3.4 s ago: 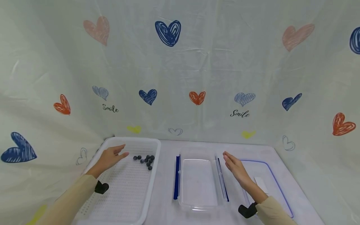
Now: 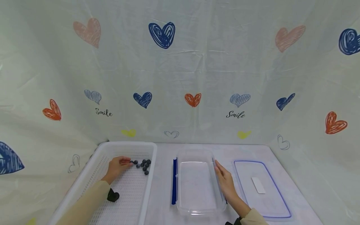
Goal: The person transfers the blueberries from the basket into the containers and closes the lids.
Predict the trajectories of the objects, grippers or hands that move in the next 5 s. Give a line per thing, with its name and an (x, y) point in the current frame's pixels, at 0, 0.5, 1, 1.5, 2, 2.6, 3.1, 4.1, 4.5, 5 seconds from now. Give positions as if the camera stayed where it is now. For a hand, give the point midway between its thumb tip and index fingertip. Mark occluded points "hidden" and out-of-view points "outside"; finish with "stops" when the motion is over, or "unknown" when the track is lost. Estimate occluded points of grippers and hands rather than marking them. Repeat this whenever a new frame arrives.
blueberry: (131, 162) (131, 162) (127, 157) (127, 153) (131, 150) (143, 147) (155, 146) (182, 154) (187, 158) (191, 164)
left hand: (127, 164) (128, 163) (124, 159) (123, 155) (126, 151) (140, 148) (152, 147) (180, 155) (184, 159) (189, 166)

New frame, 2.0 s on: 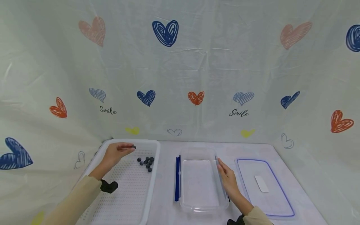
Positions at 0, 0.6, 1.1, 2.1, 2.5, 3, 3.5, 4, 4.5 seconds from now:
blueberry: (134, 147) (147, 144) (159, 143) (185, 151) (190, 155) (194, 161) (195, 165) (212, 185) (212, 185)
left hand: (130, 149) (143, 146) (156, 145) (183, 153) (187, 156) (192, 163) (192, 166) (189, 159) (178, 149)

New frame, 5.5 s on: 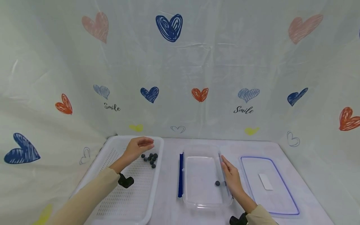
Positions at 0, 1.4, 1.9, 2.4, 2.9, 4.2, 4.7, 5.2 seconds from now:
blueberry: (143, 156) (143, 156) (143, 156) (143, 156) (143, 155) (137, 148) (140, 144) (152, 142)
left hand: (150, 145) (136, 152) (137, 155) (139, 156) (140, 157) (133, 148) (136, 144) (148, 142)

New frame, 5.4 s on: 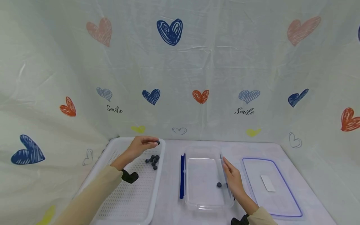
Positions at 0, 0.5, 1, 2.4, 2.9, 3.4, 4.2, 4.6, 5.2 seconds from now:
blueberry: (158, 142) (169, 144) (183, 147) (203, 209) stops
left hand: (155, 144) (165, 145) (178, 148) (191, 154) (175, 146) (157, 144) (142, 152) (142, 155) (143, 159)

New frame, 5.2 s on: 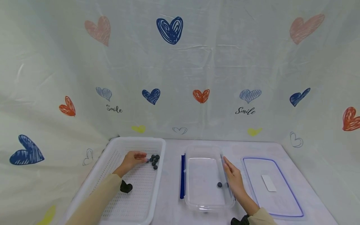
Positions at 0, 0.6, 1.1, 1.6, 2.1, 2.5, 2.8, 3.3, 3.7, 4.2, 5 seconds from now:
blueberry: (147, 161) (148, 160) (148, 160) (145, 153) (145, 148) (146, 146) (149, 144) (156, 144) (161, 143) (170, 144) (183, 147)
left hand: (143, 159) (145, 162) (144, 161) (142, 155) (142, 149) (142, 147) (145, 145) (153, 145) (158, 144) (167, 145) (181, 148)

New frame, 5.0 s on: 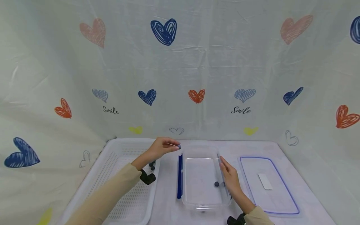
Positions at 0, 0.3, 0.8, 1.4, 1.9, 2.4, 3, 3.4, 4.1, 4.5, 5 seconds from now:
blueberry: (179, 147) (185, 151) (191, 156) (190, 209) stops
left hand: (177, 148) (183, 151) (189, 158) (190, 158) (179, 150) (165, 145) (151, 150) (148, 157) (148, 167) (150, 169) (150, 169)

